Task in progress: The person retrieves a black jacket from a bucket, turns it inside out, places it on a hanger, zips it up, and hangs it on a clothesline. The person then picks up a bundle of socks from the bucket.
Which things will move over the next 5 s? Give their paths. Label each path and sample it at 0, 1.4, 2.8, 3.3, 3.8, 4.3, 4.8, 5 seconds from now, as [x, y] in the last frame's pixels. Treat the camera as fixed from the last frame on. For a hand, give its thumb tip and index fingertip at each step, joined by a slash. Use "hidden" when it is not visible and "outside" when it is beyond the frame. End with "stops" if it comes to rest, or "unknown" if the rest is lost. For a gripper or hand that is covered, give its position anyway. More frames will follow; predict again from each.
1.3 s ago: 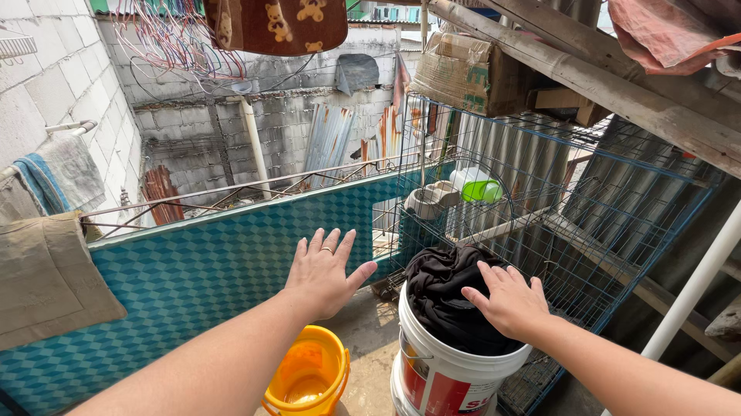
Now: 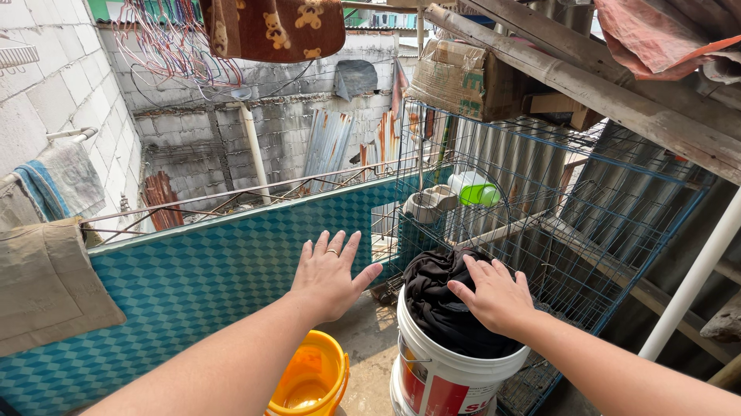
black zip-up jacket: [449, 303] [449, 303] [458, 308] [471, 272] [447, 234] [382, 166] [293, 128] [268, 136]
left hand: [379, 266]/[355, 230] [370, 253]/[347, 221] [392, 262]/[377, 240] [463, 244]/[449, 222] [438, 179]/[428, 172] [306, 34]/[311, 37] [166, 27]/[185, 34] [165, 12]/[185, 15]
right hand: [452, 283]/[469, 256] [443, 311]/[449, 266] [475, 251]/[473, 253] [468, 203]/[466, 199] [447, 260]/[470, 192] [395, 186]/[390, 181] [349, 52]/[354, 53] [346, 105]/[325, 132]

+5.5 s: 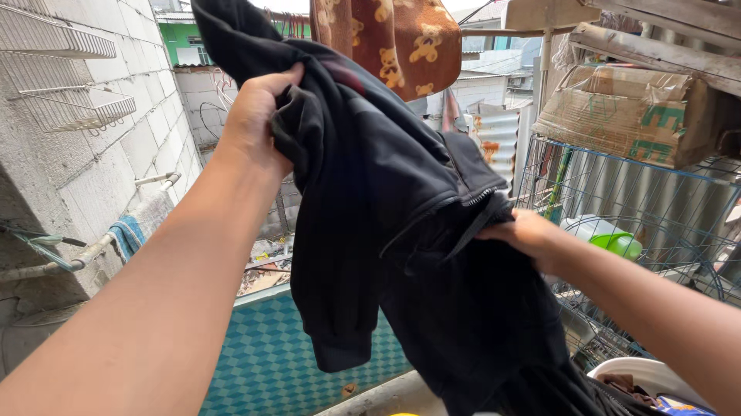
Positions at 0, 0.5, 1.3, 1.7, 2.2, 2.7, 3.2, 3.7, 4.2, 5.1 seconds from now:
black zip-up jacket: [423, 225] [453, 180] [438, 247] [436, 248] [429, 255] [442, 247] [389, 237] [337, 227] [353, 259] [425, 279]
left hand: [299, 58]/[310, 68] [300, 161]/[315, 173] [387, 161]/[384, 161] [415, 98]/[410, 104] [402, 129]/[390, 133] [454, 204]/[381, 153] [355, 144]/[344, 147] [317, 119]/[307, 127] [239, 173]/[234, 180] [411, 183]/[342, 141]
right hand: [480, 239]/[478, 230] [482, 67]/[479, 70] [435, 153]/[439, 148] [463, 229]/[444, 161] [464, 241]/[478, 218] [457, 127]/[471, 112] [451, 206]/[456, 160] [386, 237]/[379, 240] [458, 132]/[447, 137] [467, 81]/[456, 102]

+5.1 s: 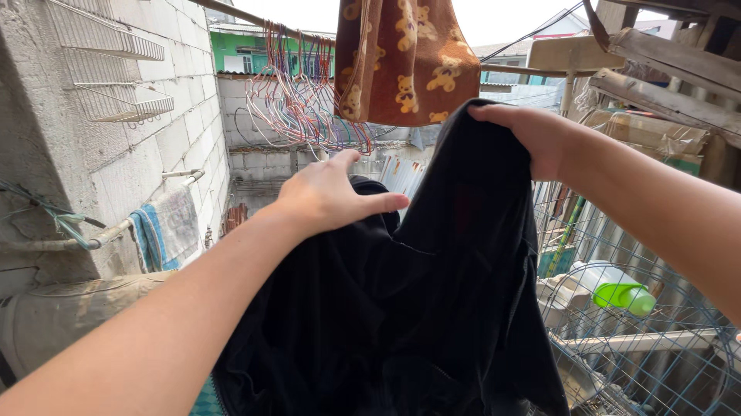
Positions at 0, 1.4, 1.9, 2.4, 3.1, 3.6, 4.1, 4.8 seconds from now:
black zip-up jacket: [405, 300] [571, 284] [731, 345] outside outside outside outside outside
left hand: [400, 203]/[345, 154] [650, 77]/[662, 85] [674, 170]/[682, 178] [706, 297]/[702, 307] outside [691, 319]/[678, 332] [711, 285]/[718, 295] outside/[722, 402]
right hand: [473, 111]/[462, 130] [571, 271]/[567, 267] outside outside outside outside outside outside

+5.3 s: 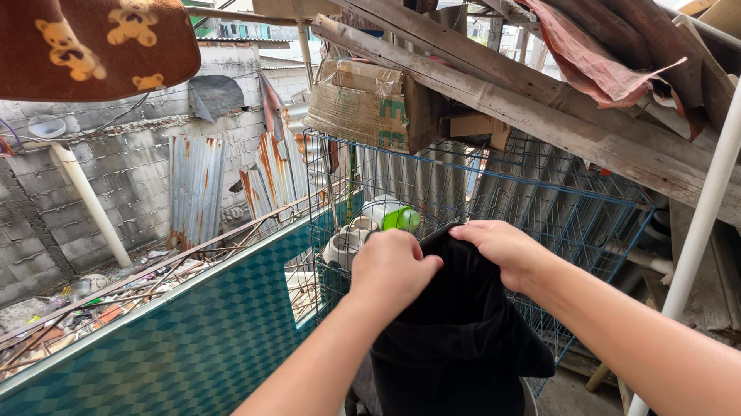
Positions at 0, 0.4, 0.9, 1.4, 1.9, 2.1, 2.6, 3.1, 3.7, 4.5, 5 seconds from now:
black zip-up jacket: [452, 335] [455, 327] [431, 332] [426, 323] [432, 349] [425, 349] [430, 350] [426, 326] [429, 327] [395, 332] [403, 320]
left hand: [433, 265]/[415, 268] [425, 262]/[419, 271] [397, 195]/[384, 206] [359, 232]/[357, 243] [411, 245]/[407, 274] [377, 251]/[373, 251] [395, 252]/[392, 256] [389, 251]/[380, 266] [382, 271]/[385, 267] [328, 219]/[338, 220] [342, 228]/[326, 221]
right hand: [455, 232]/[448, 241] [458, 221]/[456, 235] [440, 258]/[435, 246] [460, 212]/[454, 211] [428, 239]/[424, 228] [430, 285]/[427, 274] [423, 299]/[419, 271] [439, 192]/[438, 198] [457, 213]/[457, 219] [385, 276]/[382, 267] [425, 207]/[417, 197]

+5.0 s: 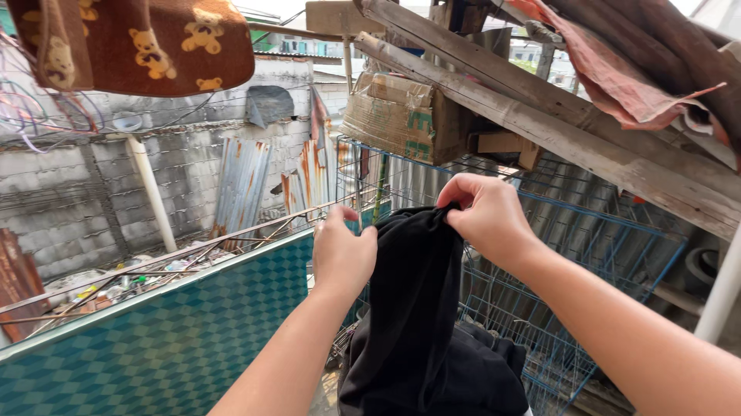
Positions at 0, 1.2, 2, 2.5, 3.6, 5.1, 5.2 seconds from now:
black zip-up jacket: [419, 324] [415, 351] [435, 336] [438, 339] [436, 342] [447, 345] [450, 350]
left hand: [369, 229]/[355, 222] [408, 233]/[407, 235] [399, 260]/[396, 263] [414, 263]/[404, 260] [408, 228]/[412, 237] [420, 251]/[417, 253] [431, 253]/[428, 255]
right hand: [451, 217]/[444, 206] [450, 251]/[425, 251] [489, 215]/[472, 225] [480, 224]/[467, 233] [459, 281]/[449, 259] [465, 260]/[479, 253] [454, 271]/[466, 255]

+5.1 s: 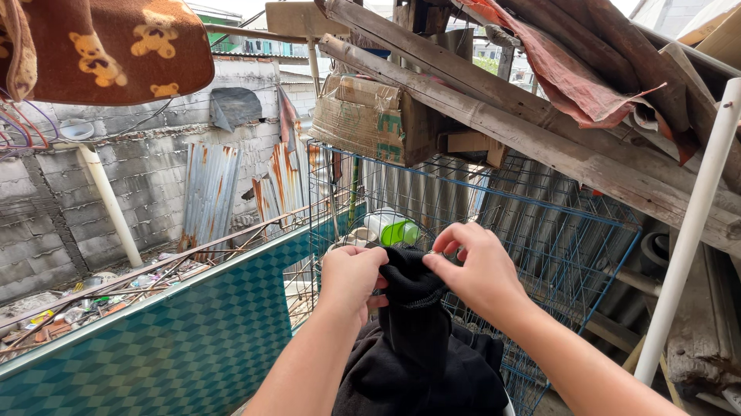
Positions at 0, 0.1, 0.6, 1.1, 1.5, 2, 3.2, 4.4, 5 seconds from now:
black zip-up jacket: [417, 347] [419, 352] [425, 347] [432, 342] [430, 336] [414, 353] [408, 322] [422, 270] [434, 297]
left hand: [386, 256]/[384, 258] [396, 257]/[394, 260] [404, 263]/[396, 268] [460, 295]/[434, 252] [367, 360]/[360, 339] [424, 245]/[410, 240] [381, 199]/[379, 203] [376, 192]/[379, 200] [375, 180]/[387, 193]
right hand: [430, 262]/[443, 254] [420, 273]/[431, 257] [436, 246]/[434, 254] [475, 222]/[463, 214] [579, 194]/[569, 186] [410, 303]/[417, 276] [486, 299]/[485, 264] [511, 138]/[492, 144] [493, 237]/[492, 239]

